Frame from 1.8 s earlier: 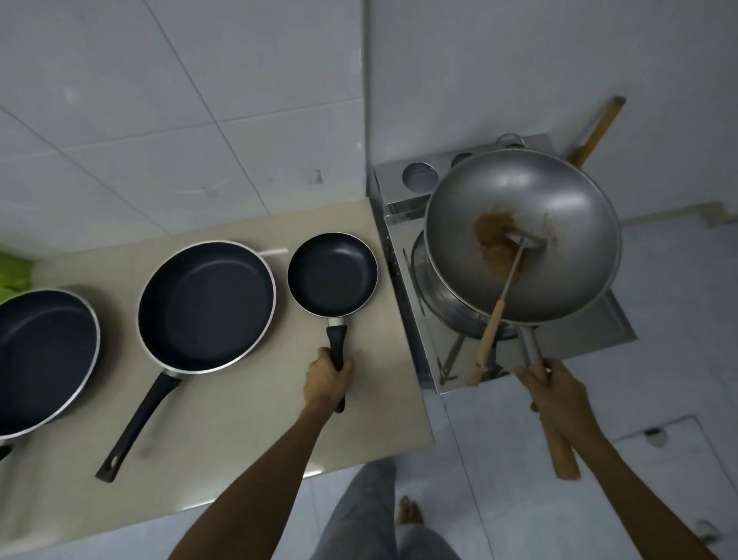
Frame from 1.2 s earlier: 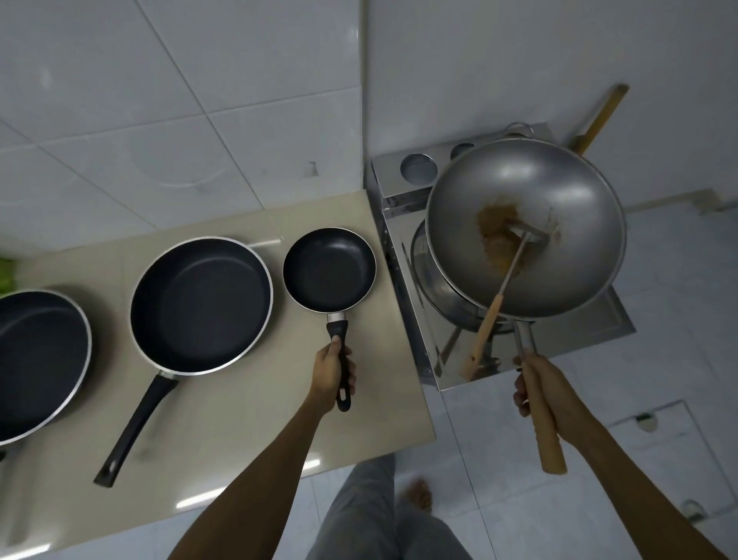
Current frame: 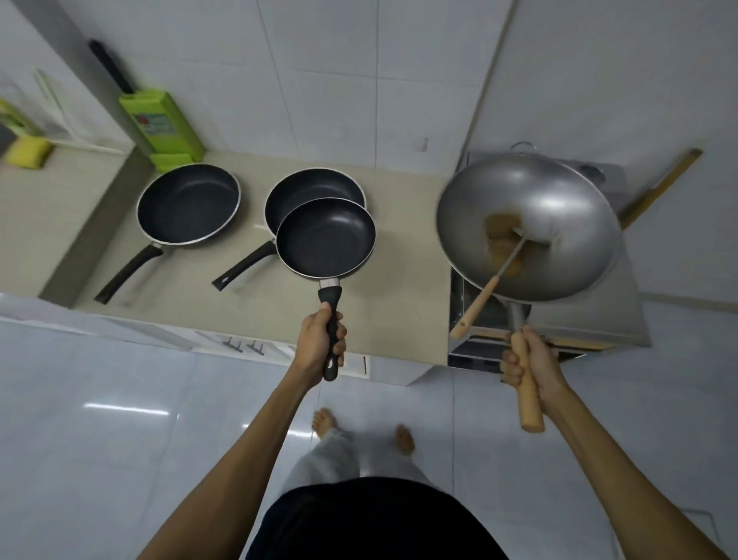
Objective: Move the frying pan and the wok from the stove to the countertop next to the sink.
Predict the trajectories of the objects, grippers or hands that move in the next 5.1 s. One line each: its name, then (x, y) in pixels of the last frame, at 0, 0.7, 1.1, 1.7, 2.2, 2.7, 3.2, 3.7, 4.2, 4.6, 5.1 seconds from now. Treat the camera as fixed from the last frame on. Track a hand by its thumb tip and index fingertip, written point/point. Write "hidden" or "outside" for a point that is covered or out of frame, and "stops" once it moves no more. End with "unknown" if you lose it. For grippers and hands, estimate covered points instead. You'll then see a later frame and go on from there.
small black frying pan: (326, 238) outside outside outside outside outside outside outside outside outside outside
steel wok with wooden handle and spatula: (528, 227) (260, 213) (110, 209) outside outside outside outside outside outside stops
left hand: (327, 305)/(341, 321) outside/(1, 436) outside outside outside outside outside outside outside outside outside
right hand: (521, 328)/(505, 343) (242, 332)/(231, 355) (93, 307)/(91, 332) outside outside outside outside outside outside outside outside

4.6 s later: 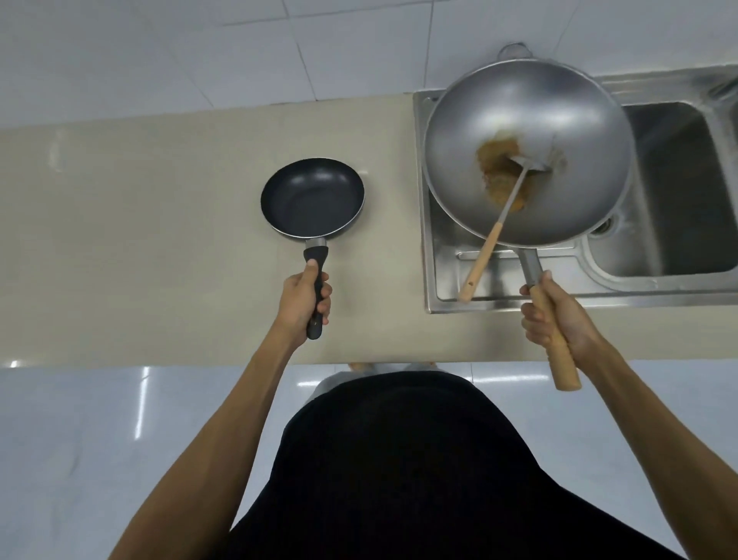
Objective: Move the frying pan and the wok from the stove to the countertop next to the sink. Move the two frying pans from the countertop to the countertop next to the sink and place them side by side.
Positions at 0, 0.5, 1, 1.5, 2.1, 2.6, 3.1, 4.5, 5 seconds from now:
small black frying pan: (312, 200) (325, 174) (326, 177) (344, 191) stops
steel wok with wooden handle and spatula: (528, 152) (531, 156) (530, 158) (542, 170) stops
left hand: (314, 261)/(326, 281) (321, 236)/(333, 257) (332, 266)/(328, 263) (363, 258)/(341, 233) (658, 346)/(653, 290) outside outside outside outside
right hand: (540, 270)/(522, 295) (499, 287)/(500, 307) (498, 307)/(516, 309) (517, 322)/(539, 316) outside outside outside outside outside

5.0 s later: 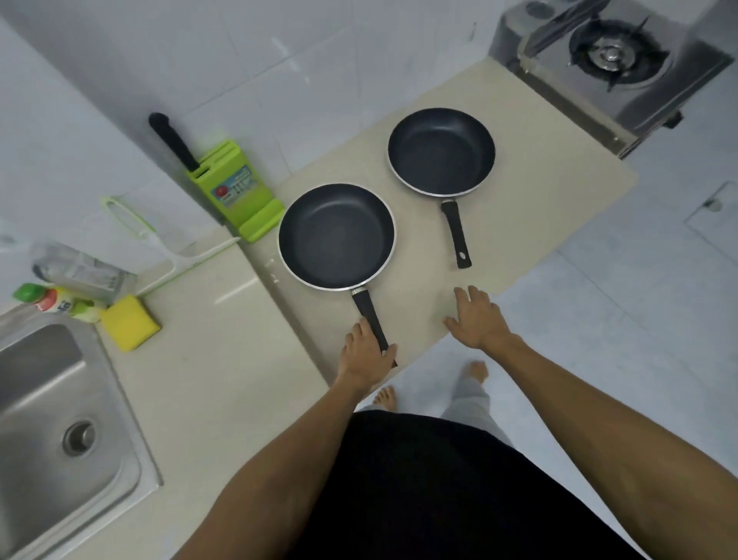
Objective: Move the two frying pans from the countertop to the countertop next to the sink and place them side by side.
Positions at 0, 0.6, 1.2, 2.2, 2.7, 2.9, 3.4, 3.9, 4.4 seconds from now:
large black frying pan: (337, 237) (343, 232) (355, 207) (299, 292) outside outside outside outside outside
large black frying pan: (441, 152) (449, 149) (457, 142) (433, 167) (294, 317) (222, 387) outside outside outside
left hand: (394, 344)/(360, 320) (386, 321)/(386, 328) (398, 269)/(414, 281) (390, 377)/(412, 386) outside outside outside outside outside
right hand: (448, 317)/(461, 293) (453, 241)/(470, 228) (473, 204)/(471, 225) (502, 249)/(508, 271) (413, 409)/(431, 435) (352, 470)/(376, 495) outside outside outside

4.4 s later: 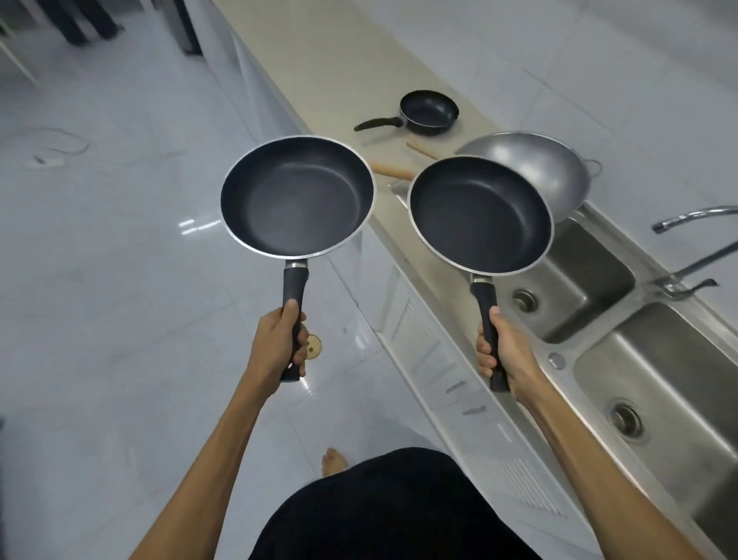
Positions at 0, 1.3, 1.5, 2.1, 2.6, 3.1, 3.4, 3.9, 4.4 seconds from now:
large black frying pan: (297, 197) (250, 8) outside outside outside outside outside (338, 7) (335, 4)
large black frying pan: (480, 215) (353, 38) (346, 32) (365, 29) (377, 40) (380, 48) (380, 47) (375, 43) (372, 37)
left hand: (292, 299)/(306, 322) (233, 54)/(238, 69) (228, 34)/(230, 49) (262, 15)/(259, 28) (281, 8)/(275, 18) (298, 8)/(290, 16) (301, 11)/(293, 19) (297, 32)/(291, 41) (291, 38)/(292, 40)
right hand: (492, 308)/(483, 334) (350, 89)/(340, 98) (337, 79)/(325, 86) (347, 66)/(336, 72) (349, 74)/(336, 83) (346, 77)/(332, 88) (346, 75)/(331, 86) (341, 71)/(325, 82) (315, 77)/(323, 89)

